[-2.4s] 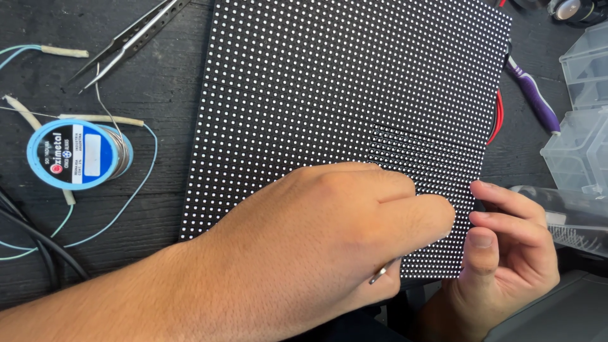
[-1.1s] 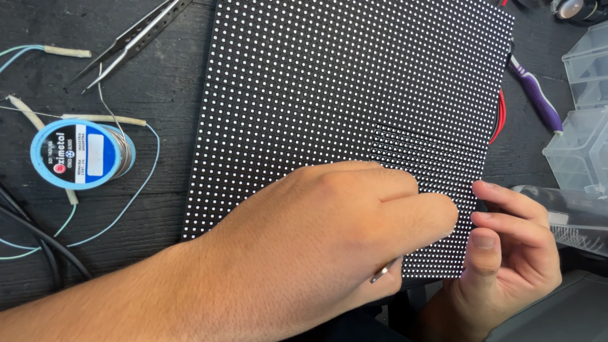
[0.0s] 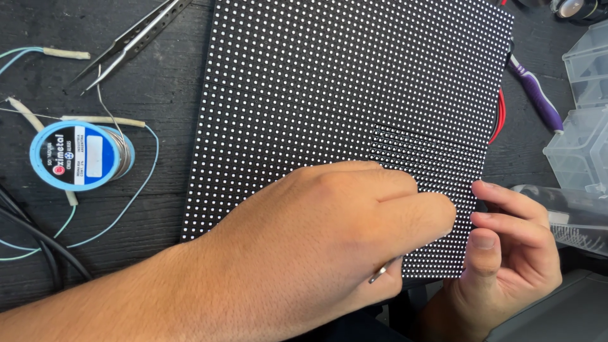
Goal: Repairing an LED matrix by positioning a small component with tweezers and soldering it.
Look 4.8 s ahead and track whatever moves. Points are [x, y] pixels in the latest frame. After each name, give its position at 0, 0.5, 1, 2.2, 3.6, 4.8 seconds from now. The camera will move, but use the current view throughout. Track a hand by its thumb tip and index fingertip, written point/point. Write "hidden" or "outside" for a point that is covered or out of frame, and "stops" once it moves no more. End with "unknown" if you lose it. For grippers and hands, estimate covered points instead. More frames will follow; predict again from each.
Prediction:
silver metal tweezers: [382, 272] [382, 269] [380, 266] [380, 292] [461, 264] [454, 262]
left hand: [382, 254]/[394, 247] [380, 251]/[394, 245] [378, 251]/[392, 243] [385, 251]/[390, 253] [455, 269]/[431, 283] [443, 267]/[448, 254]
right hand: [486, 225]/[478, 222] [485, 227]/[478, 223] [484, 228]/[477, 222] [484, 227]/[478, 221] [513, 235]/[501, 221] [513, 237]/[499, 222]

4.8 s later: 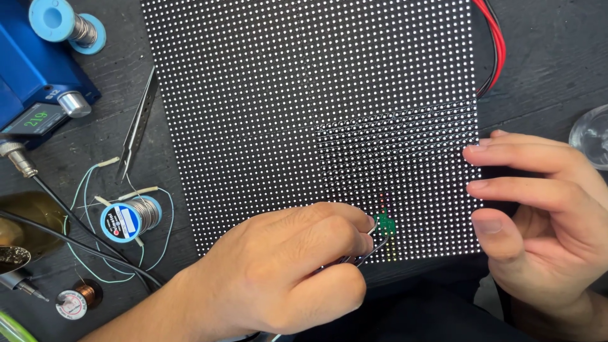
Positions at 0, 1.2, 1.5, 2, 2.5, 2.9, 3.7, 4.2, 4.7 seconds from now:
silver metal tweezers: [367, 256] [361, 259] [361, 260] [359, 262] [359, 264] [359, 262] [359, 260] [358, 262] outside
left hand: [350, 262]/[362, 248] [349, 264]/[354, 256] [350, 263]/[354, 256] [348, 263]/[347, 260] [349, 263]/[349, 258] [348, 261]/[347, 261] [345, 253]/[328, 272] [342, 250]/[315, 292] [335, 254]/[307, 295]
right hand: [486, 207]/[481, 188] [485, 209]/[481, 189] [486, 209]/[482, 190] [483, 208]/[482, 190] [482, 210]/[480, 192] [483, 209]/[482, 191] [485, 211]/[481, 192] [484, 212]/[480, 193] [476, 217]/[474, 195]

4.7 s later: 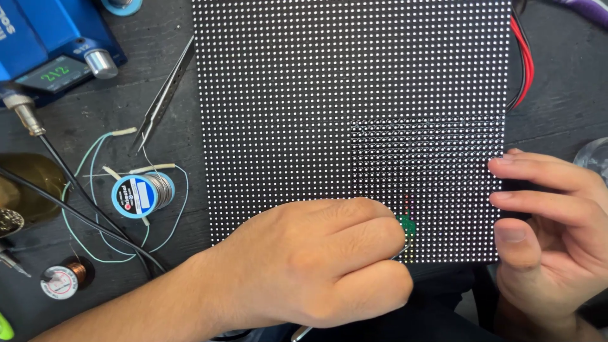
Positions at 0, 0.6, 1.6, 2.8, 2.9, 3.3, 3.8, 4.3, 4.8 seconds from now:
silver metal tweezers: [302, 332] [293, 325] [289, 325] stops
right hand: [511, 219]/[504, 200] [504, 218]/[498, 199] [498, 217]/[490, 197] stops

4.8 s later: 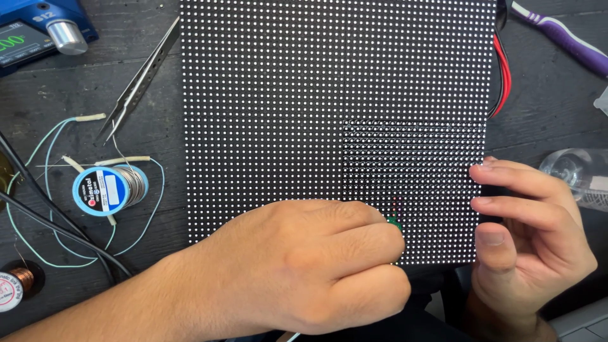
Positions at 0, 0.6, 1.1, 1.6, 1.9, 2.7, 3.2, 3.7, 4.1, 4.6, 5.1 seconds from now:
silver metal tweezers: [290, 337] [291, 336] [289, 336] [291, 337] [291, 337] [290, 336] [288, 336] [285, 332] [277, 331] [271, 326] [270, 324]
left hand: [387, 255]/[358, 286] [389, 254]/[361, 286] [391, 255]/[360, 284] [390, 256]/[360, 285] [391, 254]/[357, 286] [388, 249]/[354, 285] [385, 249]/[356, 284] [380, 247]/[360, 278] [360, 238]/[340, 279] [348, 235]/[331, 273] [348, 235]/[328, 272]
right hand: [491, 224]/[482, 203] [492, 223]/[483, 202] [492, 224]/[483, 203] [490, 225]/[483, 203] [489, 226]/[483, 204] [489, 224]/[483, 203] [489, 223]/[481, 205] [487, 223]/[478, 205] [476, 222]/[470, 207] [462, 223]/[461, 204] [461, 219]/[461, 205]

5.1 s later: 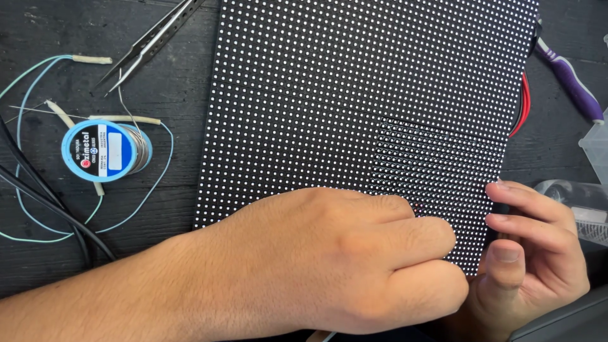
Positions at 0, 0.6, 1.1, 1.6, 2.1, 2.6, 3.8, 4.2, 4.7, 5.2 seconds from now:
left hand: [414, 243]/[397, 282] [412, 245]/[401, 279] [410, 254]/[409, 274] [410, 252]/[399, 283] [419, 246]/[401, 286] [420, 246]/[401, 286] [413, 243]/[400, 280] [415, 245]/[403, 280] [414, 239]/[399, 280] [418, 248]/[407, 279]

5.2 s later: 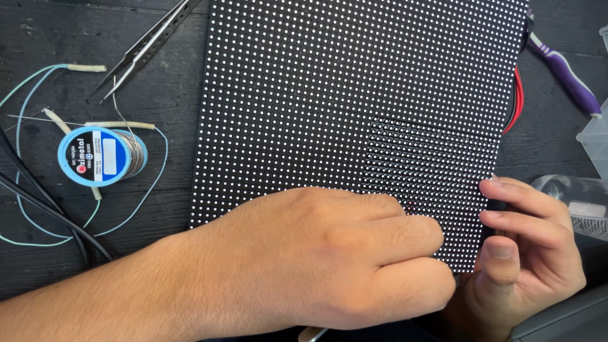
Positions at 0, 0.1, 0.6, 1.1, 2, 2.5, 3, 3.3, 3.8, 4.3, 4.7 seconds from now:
left hand: [406, 248]/[395, 279] [406, 249]/[392, 279] [407, 248]/[394, 278] [400, 246]/[392, 279] [405, 249]/[401, 279] [400, 240]/[399, 275] [411, 246]/[406, 270] [403, 240]/[401, 274] [408, 243]/[404, 276] [405, 242]/[405, 275] [400, 237]/[403, 272]

